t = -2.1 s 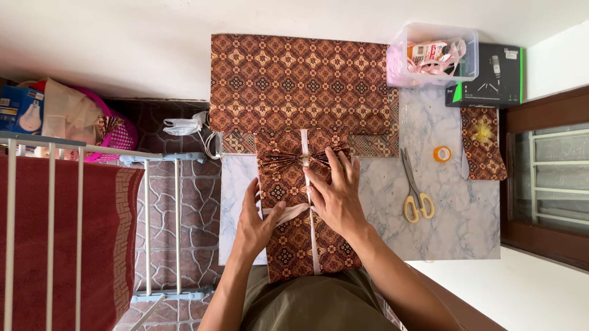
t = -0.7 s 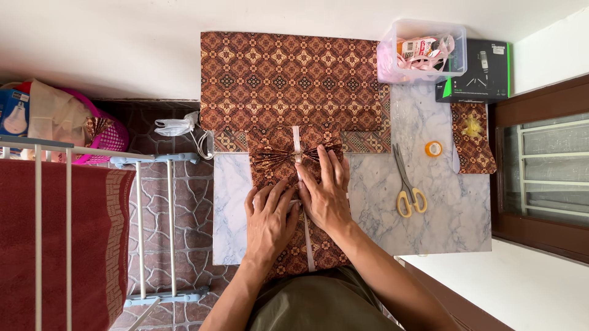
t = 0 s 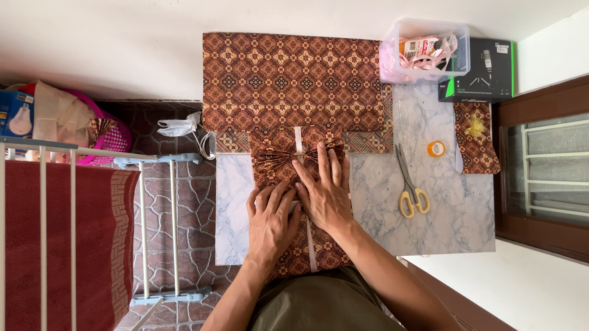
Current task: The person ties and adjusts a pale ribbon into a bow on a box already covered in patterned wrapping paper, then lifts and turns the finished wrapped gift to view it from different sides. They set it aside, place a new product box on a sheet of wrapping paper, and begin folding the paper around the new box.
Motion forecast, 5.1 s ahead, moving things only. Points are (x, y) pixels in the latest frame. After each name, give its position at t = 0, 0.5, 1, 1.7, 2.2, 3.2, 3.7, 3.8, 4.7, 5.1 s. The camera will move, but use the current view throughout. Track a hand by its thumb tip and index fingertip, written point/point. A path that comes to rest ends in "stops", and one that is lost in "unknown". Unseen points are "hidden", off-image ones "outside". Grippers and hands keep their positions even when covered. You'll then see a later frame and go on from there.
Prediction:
left hand: (296, 207)/(292, 187) (298, 206)/(292, 185) (307, 195)/(298, 170) (308, 194)/(299, 168) (308, 194)/(303, 170) (306, 194)/(302, 174) (279, 194)/(279, 178) (278, 198)/(277, 182) (282, 133)/(276, 116) (294, 127)/(290, 122)
right hand: (302, 183)/(295, 159) (322, 172)/(323, 157) (306, 141)/(306, 120) (300, 136)/(303, 127) (296, 140)/(304, 128) (298, 133)/(304, 129) (319, 119)/(318, 108) (332, 132)/(331, 121) (306, 179)/(300, 161) (302, 178)/(297, 159)

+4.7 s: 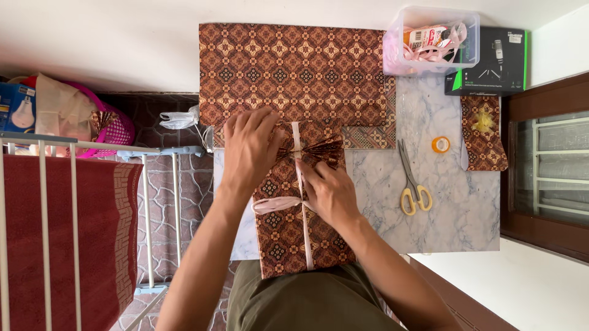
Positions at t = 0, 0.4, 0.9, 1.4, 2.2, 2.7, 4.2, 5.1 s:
left hand: (282, 133)/(275, 116) (294, 127)/(290, 122) (295, 124)/(290, 119) (265, 172)/(267, 161) (305, 205)/(290, 172) (261, 220)/(245, 198) (293, 193)/(289, 173) (295, 186)/(292, 157)
right hand: (307, 180)/(300, 162) (303, 179)/(298, 160) (303, 179)/(297, 160) (323, 136)/(328, 118) (330, 130)/(329, 114) (360, 197)/(365, 182) (316, 187)/(303, 165) (311, 183)/(306, 161)

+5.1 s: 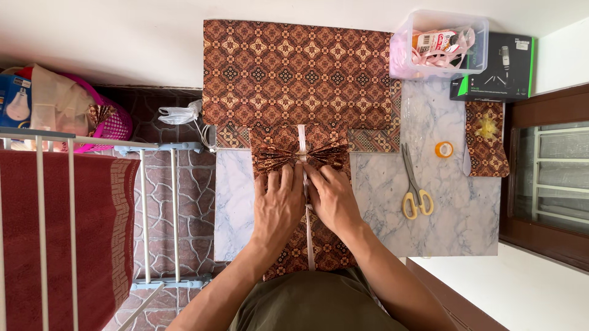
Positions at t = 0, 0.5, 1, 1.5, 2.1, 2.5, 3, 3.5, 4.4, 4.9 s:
gift box wrapped in brown patterned paper with pale ribbon: (304, 200) (304, 200) (304, 200) (304, 200) (285, 207) (282, 225) (264, 244) (288, 208) stops
left hand: (296, 190)/(294, 160) (298, 187)/(295, 160) (296, 204)/(288, 176) (280, 274)/(242, 258) (278, 284)/(247, 280) (271, 293)/(242, 277) (257, 322)/(224, 305) (265, 260)/(237, 232) (307, 205)/(285, 174) (312, 199)/(283, 164)
right hand: (312, 187)/(308, 165) (313, 186)/(308, 166) (310, 180)/(308, 169) (297, 229)/(293, 207) (300, 204)/(308, 174) (299, 219)/(303, 188) (285, 230)/(282, 198) (324, 204)/(340, 175) (294, 147)/(294, 118) (288, 149)/(289, 124)

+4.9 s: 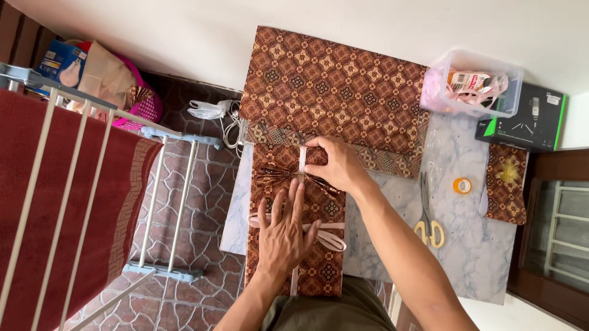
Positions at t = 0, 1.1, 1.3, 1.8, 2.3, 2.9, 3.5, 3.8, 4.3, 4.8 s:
gift box wrapped in brown patterned paper with pale ribbon: (297, 219) (297, 219) (297, 219) (297, 219) (305, 210) (298, 203) (351, 196) (373, 205) (359, 219) (365, 195)
scissors with pale yellow handles: (427, 216) (427, 216) (427, 216) (427, 216) (427, 216) (427, 216) (436, 216) (474, 229) (480, 199) (474, 201)
left hand: (319, 220)/(298, 182) (312, 217)/(296, 180) (307, 217)/(291, 182) (254, 248)/(235, 223) (248, 228)/(248, 214) (262, 261)/(260, 227) (323, 266)/(328, 242) (353, 273)/(348, 244) (346, 291)/(332, 256) (332, 253)/(320, 214)
right hand: (305, 168)/(310, 144) (305, 166)/(310, 147) (311, 159)/(310, 146) (329, 252)/(341, 222) (347, 244)/(350, 228) (399, 274)/(382, 236) (434, 234)/(443, 232) (466, 249)/(474, 248) (469, 209)/(476, 212) (459, 213)/(471, 217)

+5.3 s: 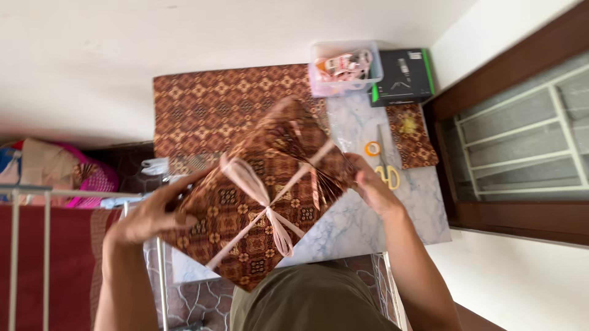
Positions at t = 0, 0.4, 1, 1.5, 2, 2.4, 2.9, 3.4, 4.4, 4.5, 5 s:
gift box wrapped in brown patterned paper with pale ribbon: (265, 195) (274, 239) (272, 170) (283, 195) (319, 161) (317, 154) (294, 204) (306, 198) (284, 188) (286, 183) (289, 163)
left hand: (195, 222)/(203, 168) (208, 183)/(215, 166) (255, 222)/(225, 197) (251, 227)/(235, 185) (223, 220)/(232, 187) (293, 219)/(247, 192) (233, 230)/(217, 171) (235, 176)/(227, 130) (243, 241)/(233, 205) (233, 235)/(231, 204) (266, 240)/(238, 224)
right hand: (363, 174)/(340, 156) (348, 203)/(339, 181) (339, 225)/(322, 212) (372, 218)/(346, 184) (363, 183)/(335, 178) (349, 190)/(330, 171) (385, 180)/(392, 153) (357, 191)/(341, 154) (328, 219)/(318, 193) (331, 213)/(315, 199) (319, 220)/(315, 194)

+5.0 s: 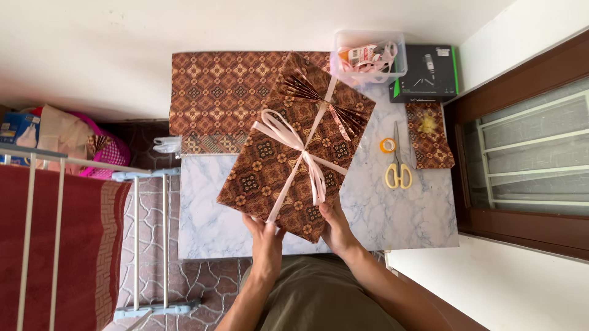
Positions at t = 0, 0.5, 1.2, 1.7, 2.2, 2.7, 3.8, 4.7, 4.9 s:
gift box wrapped in brown patterned paper with pale ribbon: (298, 149) (244, 182) (246, 155) (235, 154) (281, 202) (344, 198) (321, 207) (266, 160) (252, 158)
left hand: (270, 223)/(242, 206) (182, 235)/(198, 212) (135, 212)/(165, 173) (224, 197)/(197, 183) (243, 211)/(228, 181) (280, 201)/(282, 176) (252, 239)/(243, 197) (249, 196)/(227, 170) (224, 191)/(217, 163)
right hand: (324, 207)/(321, 182) (362, 175)/(332, 165) (329, 179)/(305, 176) (308, 198)/(303, 186) (350, 196)/(334, 176) (396, 194)/(369, 194) (402, 202)/(376, 192) (310, 209)/(308, 191) (322, 210)/(305, 186)

